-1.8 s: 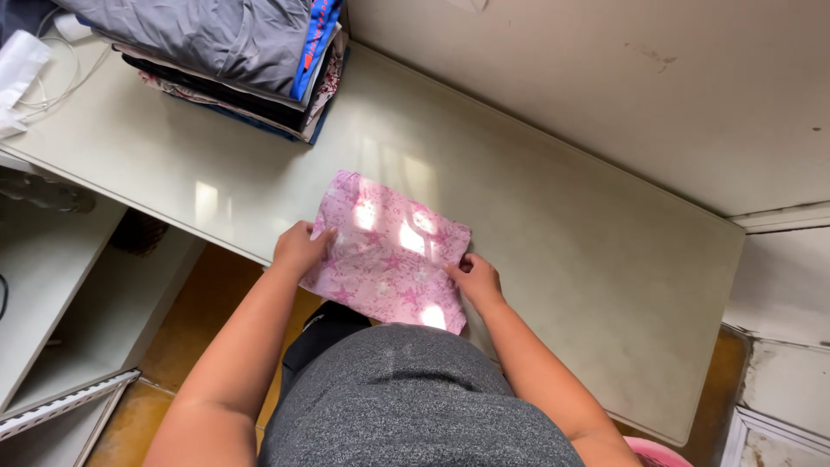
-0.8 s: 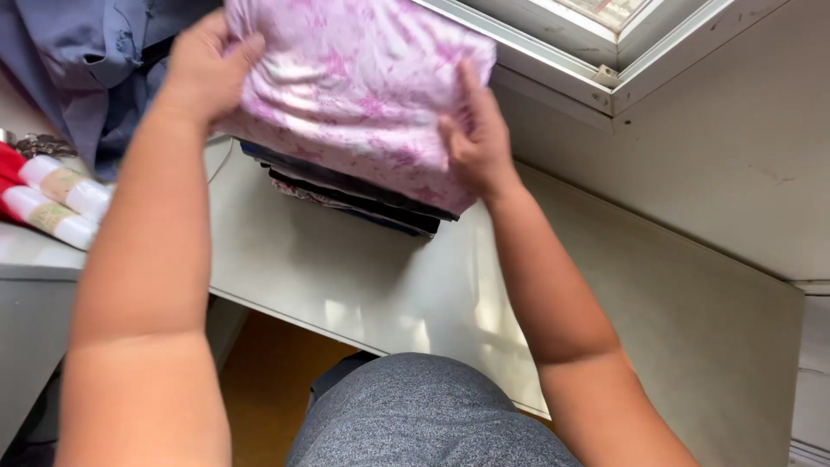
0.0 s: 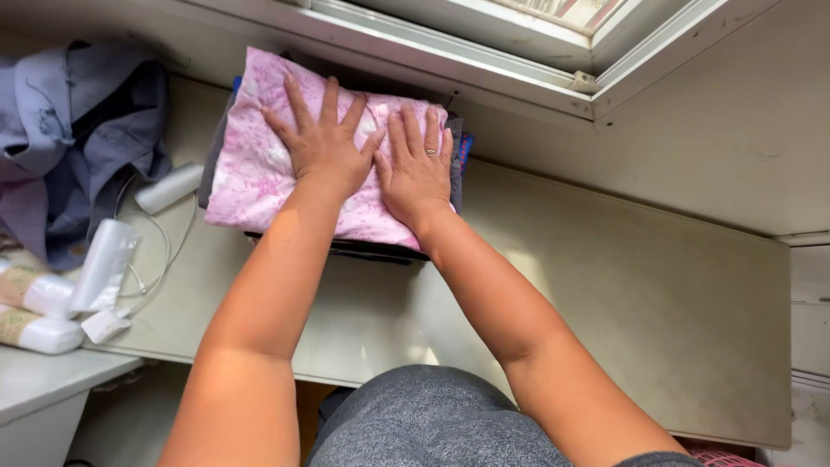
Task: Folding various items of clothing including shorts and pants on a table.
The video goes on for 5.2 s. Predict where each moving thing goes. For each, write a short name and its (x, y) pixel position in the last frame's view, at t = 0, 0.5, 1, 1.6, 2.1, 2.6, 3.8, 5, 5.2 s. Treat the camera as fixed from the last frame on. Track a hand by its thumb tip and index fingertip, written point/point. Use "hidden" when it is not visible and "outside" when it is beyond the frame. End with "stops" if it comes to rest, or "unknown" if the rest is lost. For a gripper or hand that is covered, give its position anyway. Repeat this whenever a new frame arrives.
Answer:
pink floral shorts: (335, 156) (541, 286) stops
grey and blue sports shorts: hidden hidden hidden outside outside outside (600, 365) (630, 410) (710, 462)
left hand: (380, 132)/(361, 92) (340, 116)/(306, 77) (441, 167)/(424, 121) (608, 436)/(608, 400) (653, 441)/(652, 408) outside (525, 415)/(529, 393) (626, 336)/(629, 313) (724, 379)/(757, 357)
right hand: (375, 154)/(392, 116) (385, 193)/(410, 144) (585, 373)/(613, 349) outside outside outside (633, 445)/(647, 421) (677, 353)/(676, 343) (751, 400)/(755, 389)

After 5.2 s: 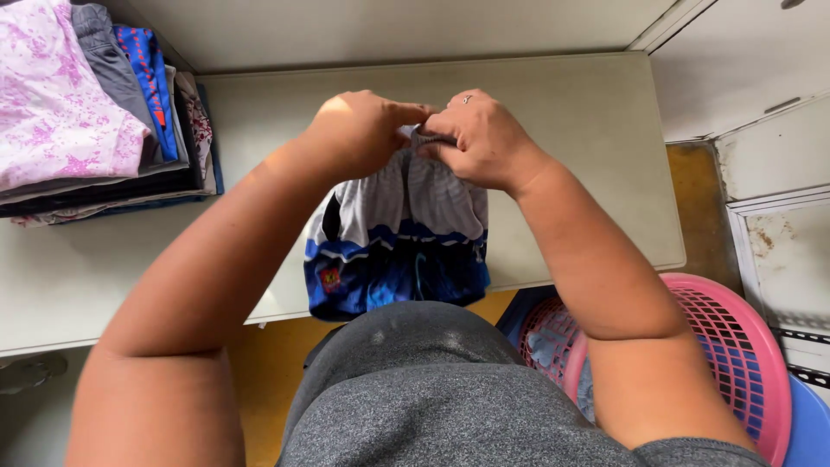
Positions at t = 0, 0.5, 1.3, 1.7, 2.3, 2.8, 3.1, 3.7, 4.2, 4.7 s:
grey and blue sports shorts: (399, 227) (401, 117) (460, 170) (426, 58) (396, 175) (398, 183) (403, 178) (413, 197) (412, 222) (403, 108)
left hand: (406, 144)/(429, 108) (350, 90)/(349, 62) (339, 67)/(335, 54) (282, 16)/(309, 18) (411, 258)/(435, 236) (364, 189)/(358, 156) (357, 187)/(324, 161) (405, 275)/(411, 236) (362, 226)/(329, 211) (309, 91)/(281, 55)
right hand: (424, 150)/(424, 138) (525, 85)/(524, 67) (586, 106)/(594, 61) (533, 43)/(561, 39) (508, 212)/(496, 197) (430, 251)/(460, 212) (431, 244)/(459, 208) (447, 199)/(464, 167) (471, 201)/(495, 189) (512, 94)/(519, 66)

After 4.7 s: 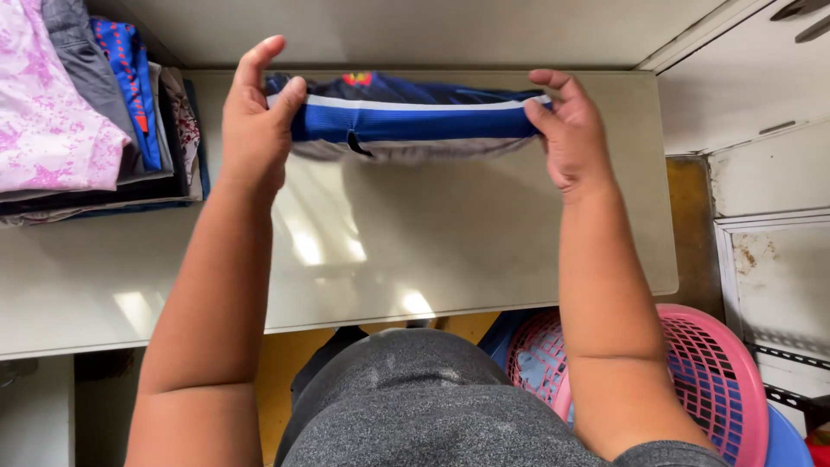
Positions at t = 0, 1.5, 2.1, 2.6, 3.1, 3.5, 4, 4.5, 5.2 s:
grey and blue sports shorts: (409, 119) (402, 249) (400, 249) (420, 245) (374, 236) (385, 243) (382, 248) (376, 247) outside
left hand: (308, 94)/(278, 51) (404, 269)/(406, 228) (354, 259)/(320, 230) (343, 252)/(347, 235) (295, 226)/(286, 222) (395, 256)/(383, 221) (340, 266)/(304, 236) (321, 270)/(297, 236) outside
right hand: (525, 110)/(534, 81) (408, 250)/(404, 216) (437, 239)/(455, 199) (385, 236)/(388, 233) (445, 222)/(442, 210) (405, 248)/(407, 211) (429, 283)/(433, 245) (416, 246)/(444, 198) outside

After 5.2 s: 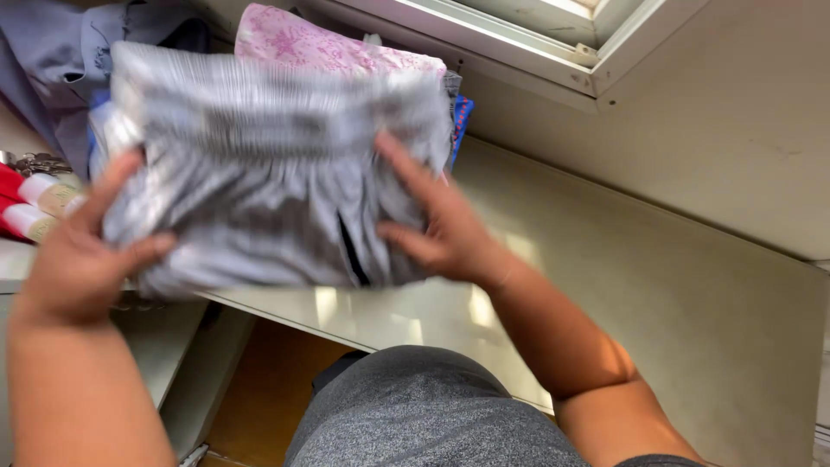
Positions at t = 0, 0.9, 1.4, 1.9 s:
grey and blue sports shorts: (279, 169) (336, 114) stops
left hand: (181, 248)/(157, 168) (401, 96)/(389, 65) (394, 107)/(380, 74) (479, 242)/(467, 205)
right hand: (384, 238)/(381, 150) (399, 113)/(414, 69) (402, 222)/(421, 174) outside

